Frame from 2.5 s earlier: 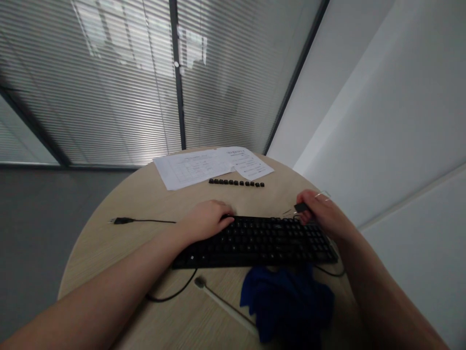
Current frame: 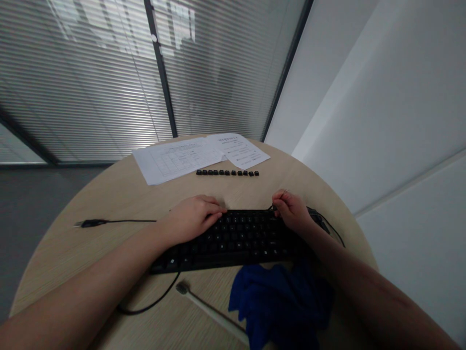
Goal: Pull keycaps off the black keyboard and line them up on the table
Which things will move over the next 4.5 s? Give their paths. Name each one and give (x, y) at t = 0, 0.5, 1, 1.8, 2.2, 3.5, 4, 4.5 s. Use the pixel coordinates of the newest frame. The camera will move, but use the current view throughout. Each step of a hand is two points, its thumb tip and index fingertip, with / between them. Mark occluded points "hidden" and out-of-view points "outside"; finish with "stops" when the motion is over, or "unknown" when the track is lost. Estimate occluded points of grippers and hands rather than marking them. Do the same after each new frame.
wire keycap puller with black handle: (275, 206) (276, 205) (278, 205) (280, 205) (278, 208) (266, 246) (261, 255) (268, 258)
black keycap: hidden hidden hidden (266, 212) (264, 211) (239, 230) (236, 240) (234, 240)
left hand: (222, 214)/(227, 218) (221, 214)/(227, 216) (221, 215)/(227, 216) (222, 215)/(227, 218) (222, 215)/(227, 218) (236, 236)/(247, 223) (237, 249)/(240, 242) (234, 247)/(235, 241)
right hand: (273, 201)/(274, 207) (273, 200)/(274, 208) (275, 198)/(277, 206) (279, 195)/(278, 206) (275, 200)/(276, 208) (277, 258)/(266, 263) (276, 270)/(264, 274) (287, 274)/(274, 279)

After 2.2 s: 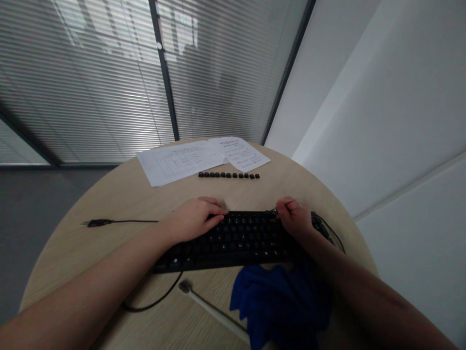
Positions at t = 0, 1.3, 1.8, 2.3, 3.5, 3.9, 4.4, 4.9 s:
wire keycap puller with black handle: (279, 210) (267, 246) (263, 254) (269, 256) (263, 238) (262, 237) (264, 228) hidden
black keycap: (265, 213) (241, 231) (238, 241) (236, 241) (245, 234) (244, 231) (244, 225) (271, 181)
left hand: (224, 217)/(228, 219) (238, 236)/(249, 224) (238, 249)/(242, 243) (236, 247)/(237, 242) (242, 240)/(238, 236) (243, 234)/(240, 231) (240, 226)/(241, 222) (228, 226)/(234, 216)
right hand: (276, 202)/(277, 210) (278, 258)/(267, 262) (277, 269)/(265, 272) (288, 271)/(275, 276) (247, 241)/(250, 233) (247, 236)/(247, 228) (252, 226)/(254, 221) (270, 183)/(272, 183)

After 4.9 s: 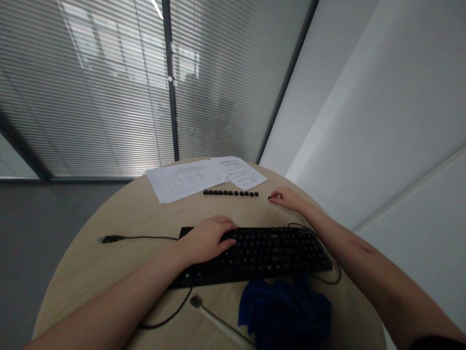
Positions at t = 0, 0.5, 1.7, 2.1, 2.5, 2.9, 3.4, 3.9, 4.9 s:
black keycap: (270, 198) (261, 194) stops
right hand: (270, 200)/(271, 200) (262, 196)/(262, 195) (289, 210)/(287, 215) (292, 207)/(286, 215) (292, 206)/(286, 217) (290, 206)/(285, 217) (288, 204)/(284, 216) (286, 212)/(283, 223) (294, 211)/(289, 219)

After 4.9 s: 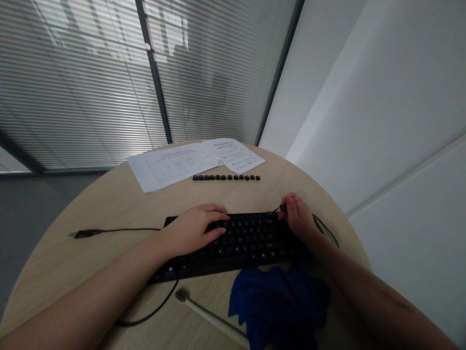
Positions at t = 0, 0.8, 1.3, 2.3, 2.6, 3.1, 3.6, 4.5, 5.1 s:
wire keycap puller with black handle: (283, 207) (277, 221) (261, 235) (260, 246) (284, 210) hidden hidden hidden (290, 194)
black keycap: (269, 215) (251, 215) (237, 223) (246, 235) (269, 204) (264, 177) stops
left hand: (224, 229)/(231, 222) (233, 225)/(239, 215) (236, 227)/(237, 225) (248, 242)/(245, 240) (234, 227)/(238, 220) (229, 238)/(236, 218) (230, 239)/(236, 221) (233, 240)/(238, 220) (228, 239)/(234, 218)
right hand: (291, 195)/(285, 204) (281, 224)/(274, 221) (267, 250)/(261, 244) (250, 242)/(245, 236) (270, 208)/(268, 204) (265, 179)/(264, 177) (264, 180)/(262, 178) unknown

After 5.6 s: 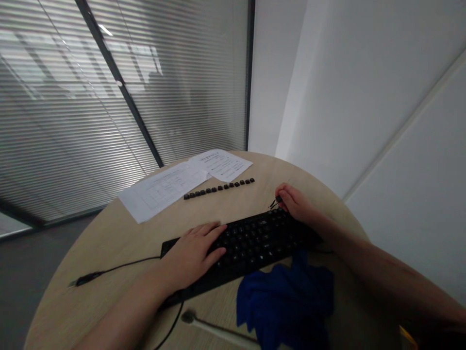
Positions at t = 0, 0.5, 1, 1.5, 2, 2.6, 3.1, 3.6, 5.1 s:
wire keycap puller with black handle: (279, 198) (277, 200) (276, 203) (276, 208) (278, 205) (280, 203) (284, 197) (271, 223) hidden
black keycap: hidden hidden hidden hidden hidden (272, 214) (268, 205) (241, 220) (242, 245)
left hand: (223, 247)/(226, 227) (223, 248)/(227, 227) (223, 248)/(227, 227) (223, 248)/(226, 227) (223, 248)/(226, 227) (223, 249)/(226, 228) (222, 250)/(226, 228) (228, 235)/(231, 223) (241, 248)/(243, 246)
right hand: (277, 191)/(277, 198) (275, 191)/(277, 201) (273, 193)/(277, 205) (272, 198)/(275, 206) (276, 194)/(277, 205) (279, 193)/(277, 202) (287, 185)/(282, 195) (272, 231)/(266, 227) (250, 243)/(248, 239)

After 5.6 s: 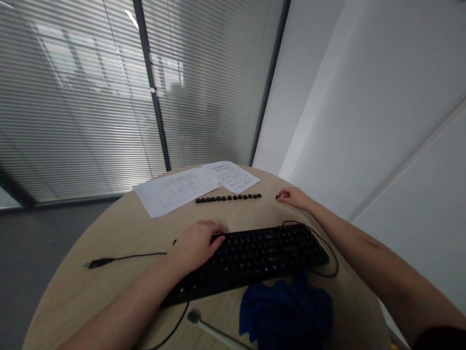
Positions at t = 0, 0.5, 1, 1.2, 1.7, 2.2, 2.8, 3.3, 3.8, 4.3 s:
wire keycap puller with black handle: hidden hidden hidden hidden (291, 208) (294, 216) (290, 218) (289, 219) (287, 223) (290, 220)
black keycap: (277, 196) (264, 194) stops
right hand: (278, 199)/(279, 197) (267, 197)/(265, 195) (267, 196)/(266, 192) (280, 183)/(277, 189) (292, 207)/(291, 210) (296, 203)/(291, 213) (289, 207)/(288, 218) (288, 207)/(287, 218) (284, 210)/(286, 221) (291, 209)/(287, 218)

